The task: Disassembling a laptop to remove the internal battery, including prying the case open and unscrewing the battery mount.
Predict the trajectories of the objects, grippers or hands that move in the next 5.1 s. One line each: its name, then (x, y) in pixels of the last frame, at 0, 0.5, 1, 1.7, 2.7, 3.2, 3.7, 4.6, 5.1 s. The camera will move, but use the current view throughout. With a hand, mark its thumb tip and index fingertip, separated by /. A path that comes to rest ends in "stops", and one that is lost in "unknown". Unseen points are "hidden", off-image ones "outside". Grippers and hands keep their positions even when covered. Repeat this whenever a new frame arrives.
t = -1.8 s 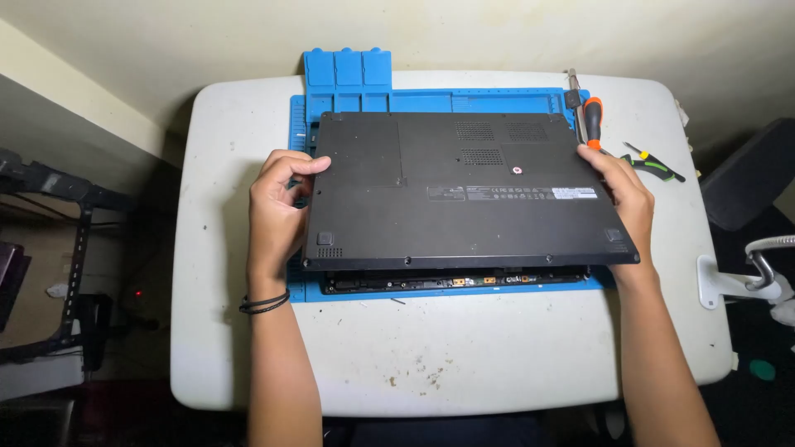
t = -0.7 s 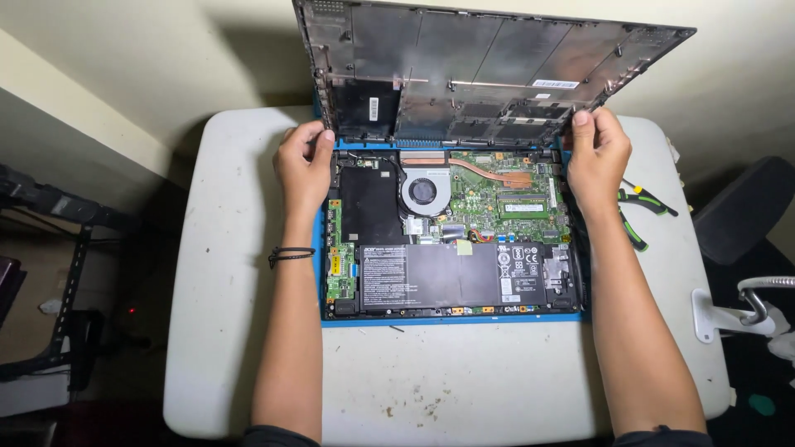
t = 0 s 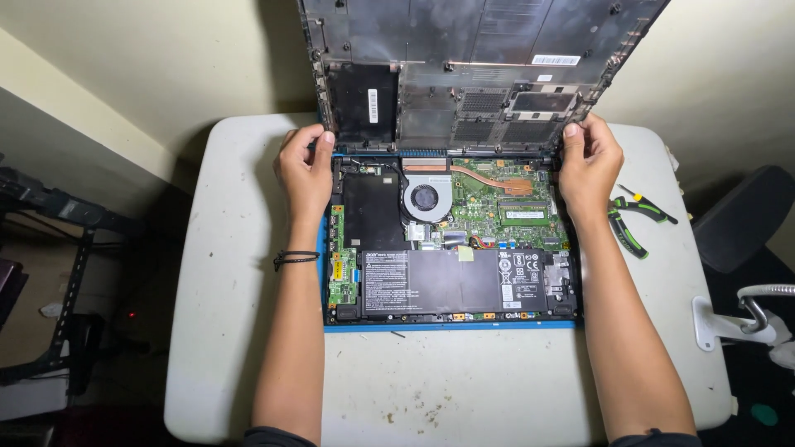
black laptop bottom cover: (466, 68) (463, 69) (460, 73) (452, 80) (455, 92) stops
green RAM stick: (525, 216) (525, 216) (525, 216) (525, 216) (525, 216) (524, 217) (524, 214) (528, 220) (485, 224)
left hand: (325, 135)/(328, 132) (330, 137)/(330, 134) (326, 148)/(327, 144) (330, 162)/(327, 154) (487, 224)/(494, 224) (485, 228)/(497, 222) (484, 231)/(490, 228) (506, 223)/(507, 223) (477, 238)/(484, 210)
right hand: (575, 127)/(570, 119) (569, 123)/(563, 117) (553, 145)/(557, 147) (537, 197)/(540, 184) (557, 218)/(555, 207) (555, 218)/(552, 209) (562, 216)/(555, 209) (545, 221)/(553, 234) (502, 227)/(505, 239)

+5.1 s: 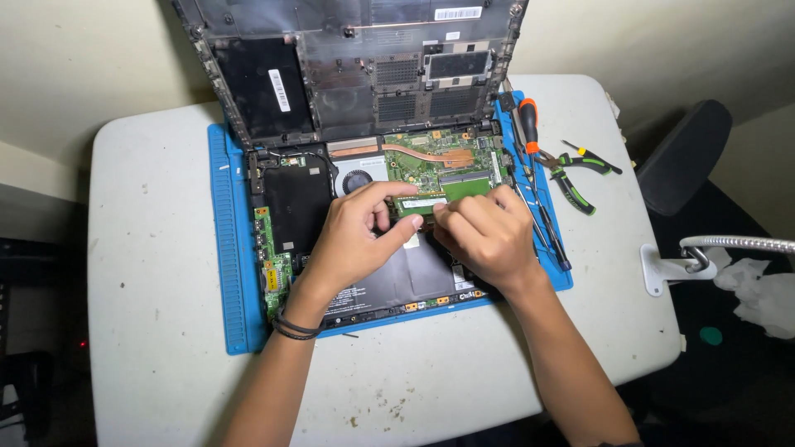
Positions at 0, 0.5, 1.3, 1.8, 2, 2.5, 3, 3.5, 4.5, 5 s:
green RAM stick: (421, 206) (354, 194) (355, 192) (354, 193) (354, 193) (354, 194) (353, 194) (353, 194) (333, 187) (354, 191)
thin black screwdriver with blue cap: (549, 230) (538, 215) (524, 198) (546, 196) (543, 187) (544, 188) (535, 184) (535, 182) (483, 171) (456, 169)
left hand: (412, 224)/(417, 193) (345, 212)/(350, 180) (349, 208)/(351, 180) (347, 210)/(350, 182) (346, 210)/(351, 181) (346, 210)/(351, 182) (347, 211)/(352, 182) (347, 210)/(352, 182) (328, 203)/(331, 173) (345, 203)/(352, 176)
right hand: (437, 208)/(442, 221) (507, 187)/(512, 191) (544, 209)/(546, 200) (554, 204)/(548, 194) (551, 198)/(545, 192) (542, 190)/(548, 194) (536, 195)/(541, 196) (539, 200)/(540, 197) (499, 173)/(478, 162) (482, 181)/(464, 163)

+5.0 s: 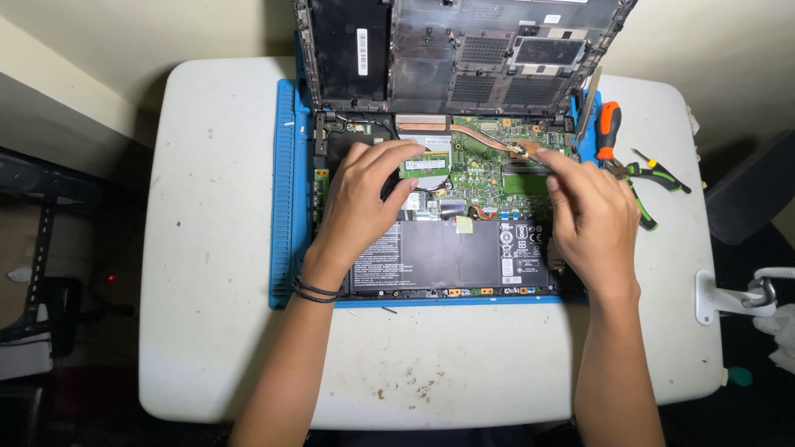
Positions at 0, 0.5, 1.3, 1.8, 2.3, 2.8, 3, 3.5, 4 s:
thin black screwdriver with blue cap: (537, 158) (522, 177) (491, 144) (530, 182) (527, 177) (524, 179) (529, 195) (529, 190) (530, 204)
left hand: (411, 177)/(424, 150) (406, 174)/(422, 140) (430, 177)/(439, 180) (471, 204)/(480, 203) (470, 199)/(479, 204) (473, 204)/(477, 204) (475, 218)/(477, 209) (475, 216)/(469, 211) (474, 217)/(469, 218)
right hand: (556, 175)/(540, 154) (529, 184)/(520, 173) (498, 215)/(502, 213) (489, 219)/(492, 218) (489, 218)/(497, 217) (491, 217)/(498, 219) (487, 219)/(492, 217) (485, 220)/(496, 217) (492, 218)/(498, 219)

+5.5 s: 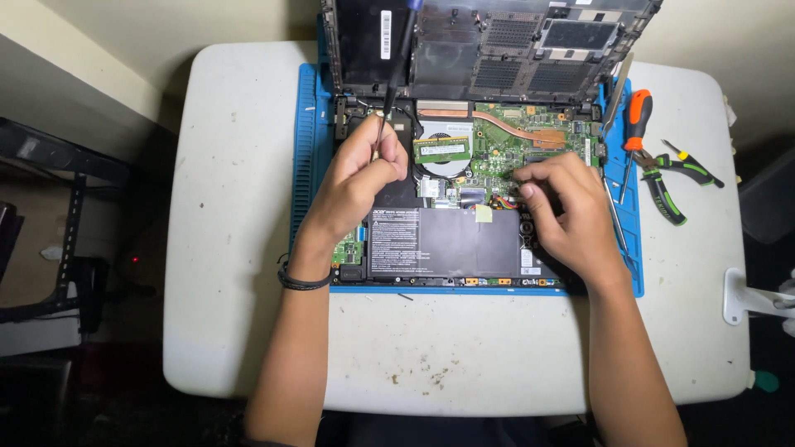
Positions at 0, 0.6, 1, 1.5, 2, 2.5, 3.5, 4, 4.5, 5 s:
thin black screwdriver with blue cap: (394, 81) (470, 160) (421, 160) (502, 165) (578, 175) (571, 167) (702, 175) (700, 172) (689, 176) (679, 175)
left hand: (396, 168)/(393, 160) (415, 181)/(432, 199) (395, 179)/(419, 180) (470, 186)/(484, 179) (539, 199)/(544, 195) (537, 196)/(540, 183) (416, 225)/(409, 219) stops
right hand: (523, 185)/(518, 179) (509, 142)/(494, 131) (430, 141)/(425, 146) (557, 160)/(542, 143) (674, 158)/(615, 159) (590, 190)/(601, 160) (731, 163)/outside (728, 157)/(770, 127) (710, 168)/(741, 146) (704, 157)/(742, 136)

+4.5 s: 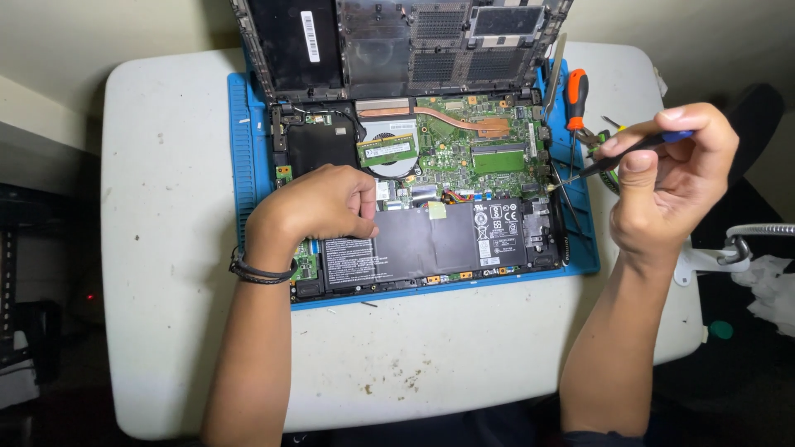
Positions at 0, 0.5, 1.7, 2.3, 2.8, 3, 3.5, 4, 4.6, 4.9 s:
thin black screwdriver with blue cap: (621, 156) (629, 155) hidden hidden (726, 170) (715, 181) (770, 165) (688, 105) (629, 147) (596, 187)
left hand: (373, 236)/(365, 227) (373, 235)/(365, 228) (564, 163)/(606, 125) (568, 174)/(536, 190) (593, 167)/(570, 167) (592, 171)/(562, 177) (601, 161)/(570, 174) (574, 124)/(584, 120) (456, 199)/(451, 191) (397, 174)/(400, 188)
right hand: (639, 147)/(665, 122) (633, 137)/(665, 112) (633, 147)/(639, 131) (608, 145)/(599, 143) (640, 135)/(632, 126) (629, 145)/(636, 134) (637, 138)/(639, 124) (571, 146)/(571, 98) (589, 206)/(582, 212) (580, 210)/(579, 215)

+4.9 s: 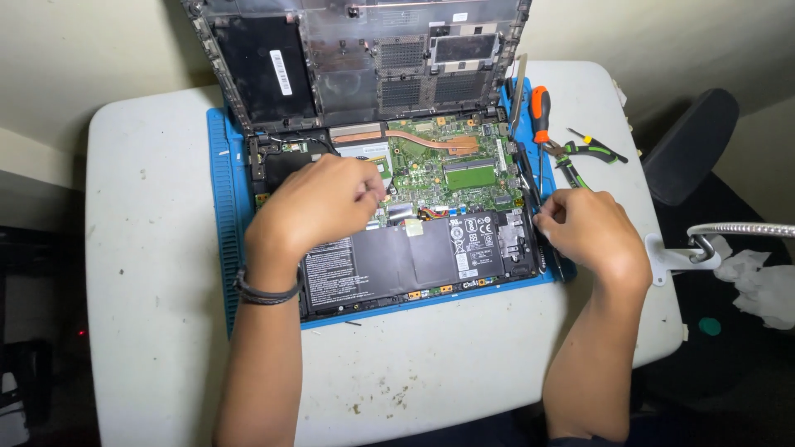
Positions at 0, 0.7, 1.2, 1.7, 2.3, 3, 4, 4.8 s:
orange and black screwdriver: (540, 122) (540, 122) (521, 117) (535, 118) (562, 150) (548, 162) (546, 171) (548, 197)
left hand: (369, 193)/(373, 206) (322, 193)/(320, 169) (331, 195)/(331, 170) (345, 191)/(344, 169) (508, 193)/(506, 180) (489, 196)/(496, 194) (535, 194)/(532, 176) (528, 205)/(522, 195)
right hand: (550, 217)/(550, 221) (542, 159)/(553, 167) (530, 128)/(547, 114) (547, 132)/(557, 111) (573, 151)/(566, 145) (538, 163)/(533, 159) (544, 182)/(551, 149) (541, 191)/(528, 166)

